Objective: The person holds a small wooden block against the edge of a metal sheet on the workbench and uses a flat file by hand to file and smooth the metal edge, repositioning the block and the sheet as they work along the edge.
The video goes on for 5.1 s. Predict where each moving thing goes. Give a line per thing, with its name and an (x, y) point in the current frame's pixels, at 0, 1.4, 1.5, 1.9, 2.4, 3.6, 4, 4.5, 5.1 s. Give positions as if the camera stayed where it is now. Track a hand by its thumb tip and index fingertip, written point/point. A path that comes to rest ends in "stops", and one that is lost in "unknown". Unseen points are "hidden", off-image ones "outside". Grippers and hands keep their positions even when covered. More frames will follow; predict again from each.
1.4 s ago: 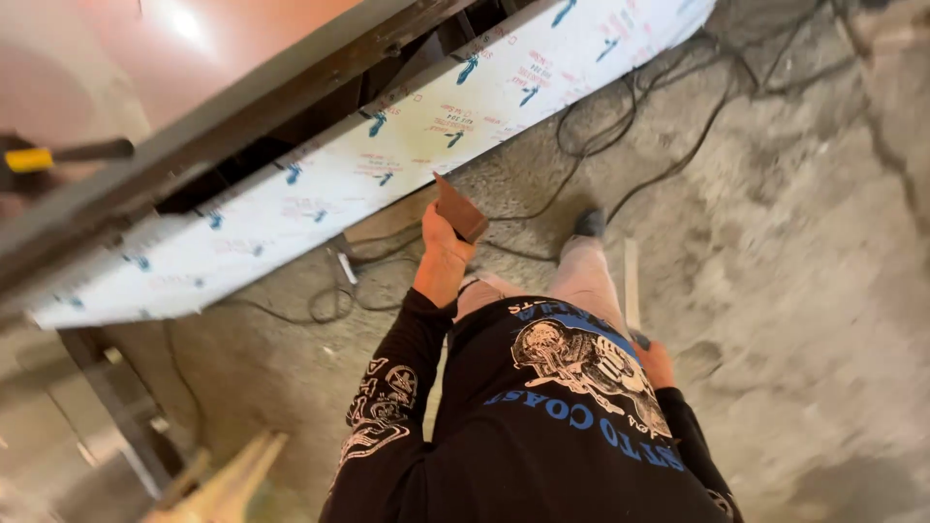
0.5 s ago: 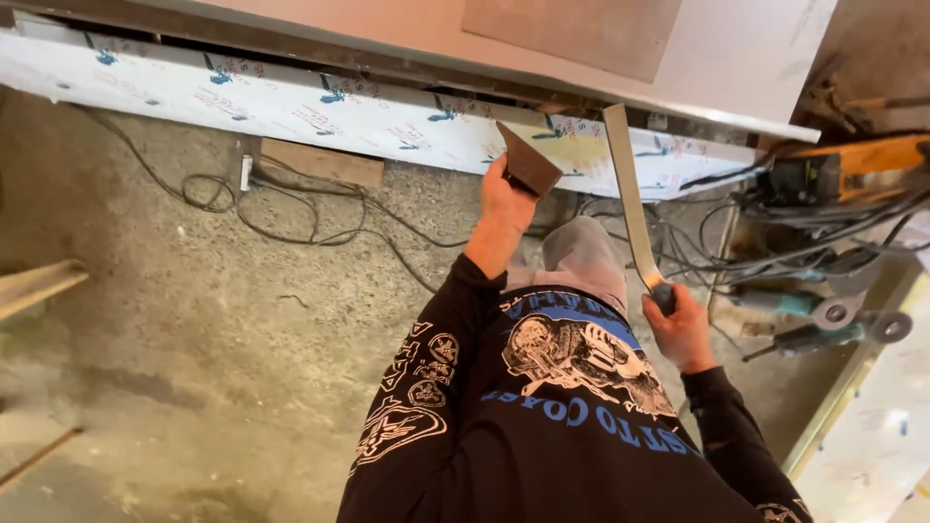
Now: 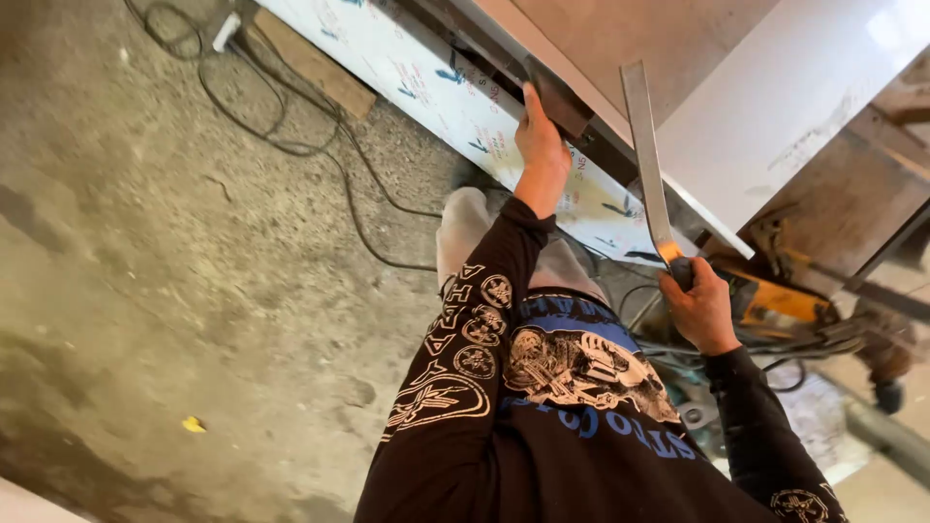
small dark brown block: (559, 102) (559, 75) (555, 77) (548, 68) (527, 43) (531, 65) (558, 91) (576, 112) (579, 114)
long flat metal file with dark handle: (650, 174) (601, 105) (685, 49) (607, 83) hidden (641, 38) (814, 57) (810, 97) (659, 137)
left hand: (527, 89)/(547, 85) (526, 82)/(547, 90) (522, 78)/(542, 81) (510, 72)/(523, 66) (491, 54)/(510, 54) (495, 62)/(510, 60) (529, 87)/(542, 82) (545, 106)/(557, 95) (544, 108)/(558, 99)
right hand: (661, 275)/(677, 273) (666, 197)/(667, 199) (722, 148)/(711, 169) (657, 154)/(666, 189) (652, 113)/(666, 150) (668, 148)/(669, 172) (783, 132)/(758, 169) (731, 195)/(732, 214) (686, 196)/(710, 213)

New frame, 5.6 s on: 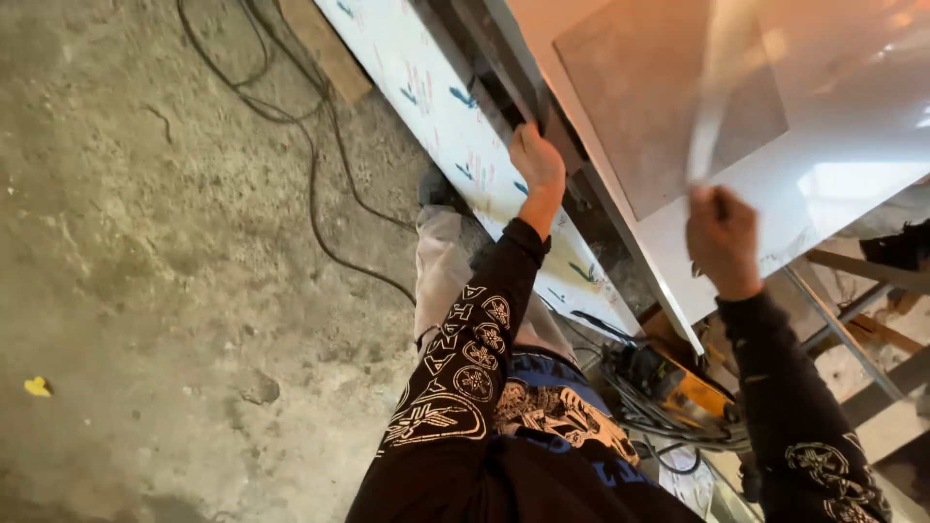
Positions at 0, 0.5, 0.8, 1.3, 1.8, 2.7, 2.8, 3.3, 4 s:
small dark brown block: (561, 131) (546, 99) (524, 48) (525, 40) (515, 33) (515, 60) (523, 56) (531, 75) (376, 78)
long flat metal file with dark handle: (712, 102) (636, 90) (590, 64) (793, 10) outside (601, 64) (706, 21) (596, 35) (543, 50)
left hand: (527, 130)/(539, 141) (507, 86)/(522, 94) (488, 46)/(509, 61) (488, 39)/(503, 60) (477, 30)/(488, 50) (485, 41)/(490, 67) (492, 45)/(499, 66) (497, 61)/(509, 67) (343, 59)/(369, 61)
right hand: (683, 204)/(690, 232) (640, 170)/(652, 204) (615, 142)/(634, 173) (696, 81)/(686, 109) (695, 45)/(688, 83) (658, 124)/(662, 146) (698, 106)/(685, 138) (623, 111)/(642, 141) (569, 139)/(595, 141)

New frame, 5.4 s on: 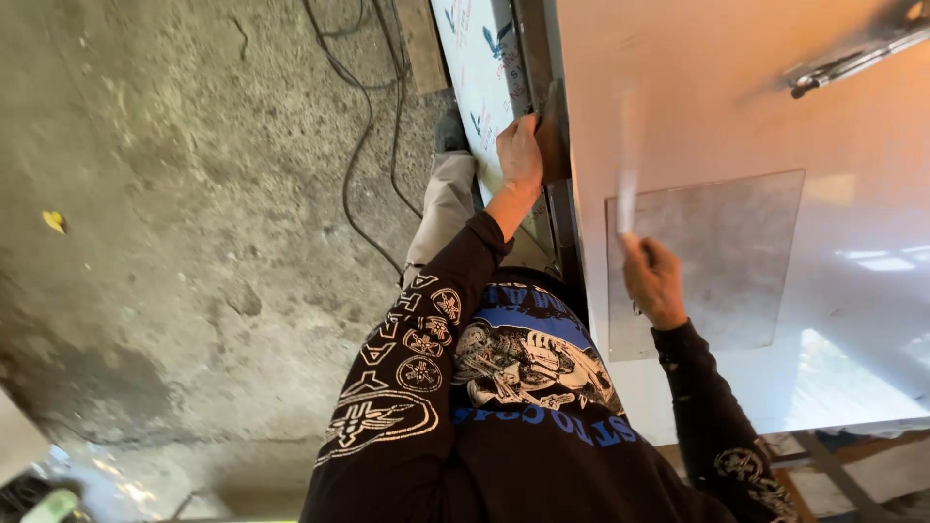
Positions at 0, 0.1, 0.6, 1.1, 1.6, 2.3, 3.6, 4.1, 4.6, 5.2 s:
small dark brown block: (554, 134) (553, 131) (554, 140) (536, 142) (539, 127) (538, 119) (542, 61) (548, 102) (553, 125) (562, 153)
long flat metal file with dark handle: (629, 171) (770, 165) (815, 194) (656, 147) (827, 193) (581, 139) (736, 20) (746, 175) (594, 170) (668, 172)
left hand: (528, 117)/(526, 141) (529, 115)/(530, 137) (533, 121)/(543, 134) (524, 112)/(541, 111) (516, 96)/(533, 95) (517, 79)/(527, 91) (519, 34)/(521, 59) (525, 69)/(523, 99) (532, 96)/(535, 117) (542, 132)/(547, 150)
right hand: (635, 241)/(637, 263) (684, 234)/(670, 256) (683, 245)/(677, 268) (628, 240)/(633, 262) (693, 204)/(681, 222) (612, 201)/(633, 215) (656, 136)/(665, 170) (640, 203)/(657, 223) (625, 244)/(648, 262) (644, 278)/(664, 300)

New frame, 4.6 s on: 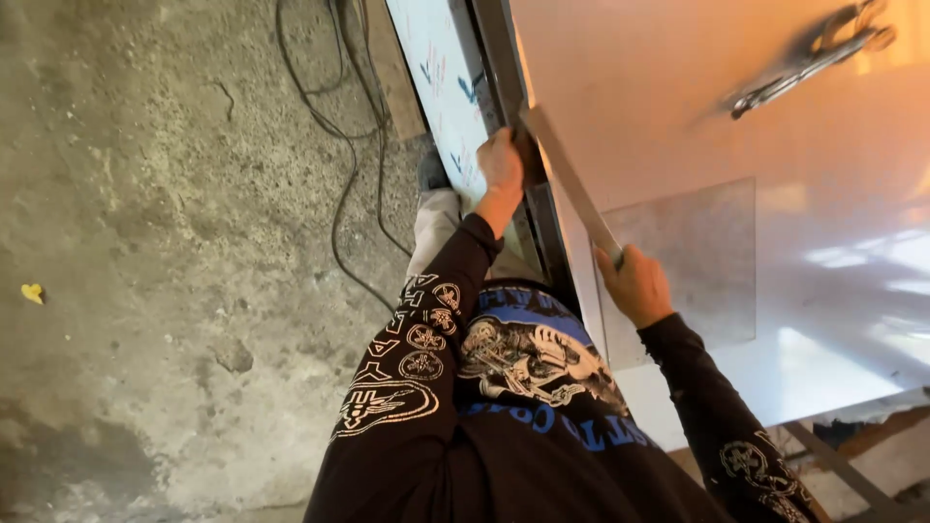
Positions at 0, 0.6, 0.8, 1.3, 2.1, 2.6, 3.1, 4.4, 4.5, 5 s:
small dark brown block: (529, 151) (540, 176) (541, 179) (540, 190) (548, 229) (559, 251) (551, 264) (568, 314) (576, 318) (579, 344)
long flat metal file with dark handle: (571, 186) (638, 180) (587, 218) (584, 236) (619, 305) (615, 305) (590, 320) (629, 359) (652, 341) (664, 422)
left hand: (507, 127)/(512, 146) (520, 158)/(526, 174) (521, 161)/(527, 175) (522, 178)/(541, 177) (528, 212)/(546, 207) (541, 235)/(562, 233) (545, 244)/(562, 243) (555, 297)/(574, 290) (556, 307)/(575, 300) (565, 327)/(584, 323)
right hand: (608, 249)/(631, 264) (629, 277)/(651, 297) (611, 290)/(631, 303) (603, 308)/(625, 323) (615, 333)/(634, 349) (612, 384)/(626, 411) (617, 376)/(640, 394) (650, 416)/(672, 436) (656, 430)/(675, 450) (645, 458)/(661, 464)

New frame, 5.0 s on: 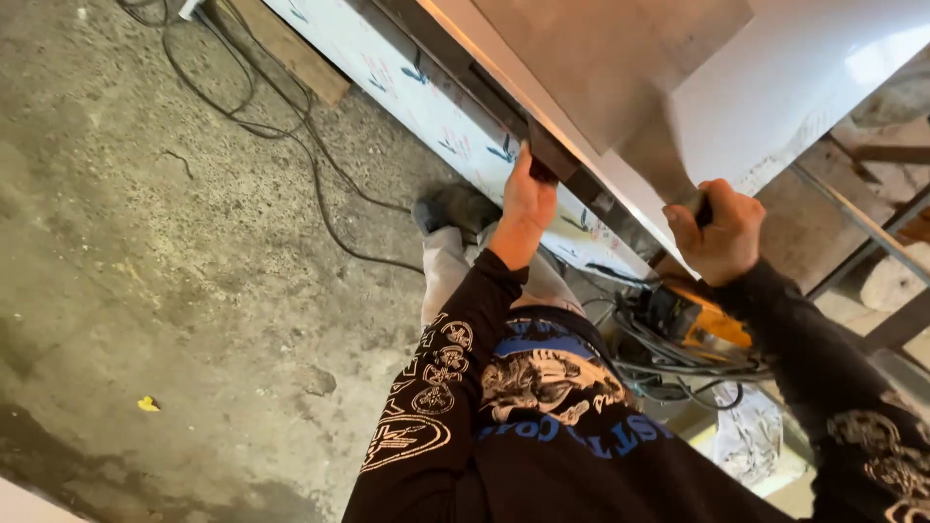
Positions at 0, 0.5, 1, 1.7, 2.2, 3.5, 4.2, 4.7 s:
small dark brown block: (551, 154) (555, 169) (578, 182) (589, 189) (582, 172) (611, 213) (608, 211) (562, 172)
long flat metal file with dark handle: (661, 153) (621, 173) (636, 217) (736, 216) (621, 193) (673, 271) (661, 277) (696, 208)
left hand: (523, 144)/(543, 129) (535, 160)/(553, 147) (555, 170)/(573, 164) (566, 173)/(582, 165) (562, 162)/(578, 155) (590, 198)/(609, 194) (591, 190)/(604, 190) (540, 145)/(553, 143)
right hand: (659, 205)/(689, 206) (674, 225)/(714, 236) (672, 288)/(704, 298) (681, 276)/(702, 293) (650, 274)/(678, 287) (652, 319)/(662, 337) (645, 342)/(652, 367) (635, 274)/(650, 282)

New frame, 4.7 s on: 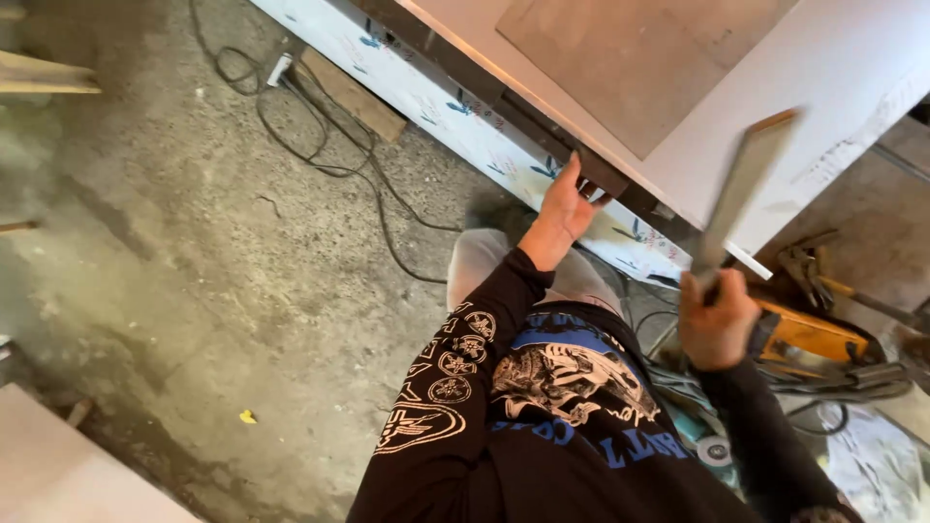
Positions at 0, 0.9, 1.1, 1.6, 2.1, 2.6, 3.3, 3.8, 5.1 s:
small dark brown block: (600, 176) (486, 75) (477, 71) (454, 39) outside outside outside outside outside
long flat metal file with dark handle: (740, 196) (596, 41) (512, 80) (468, 19) outside outside outside outside outside
left hand: (574, 152)/(590, 148) (456, 54)/(475, 49) (449, 41)/(470, 37) (425, 27)/(447, 23) outside outside outside outside outside
right hand: (677, 270)/(697, 278) (540, 147)/(567, 167) (536, 147)/(561, 159) (498, 116)/(526, 134) (454, 83)/(488, 95) outside outside outside outside

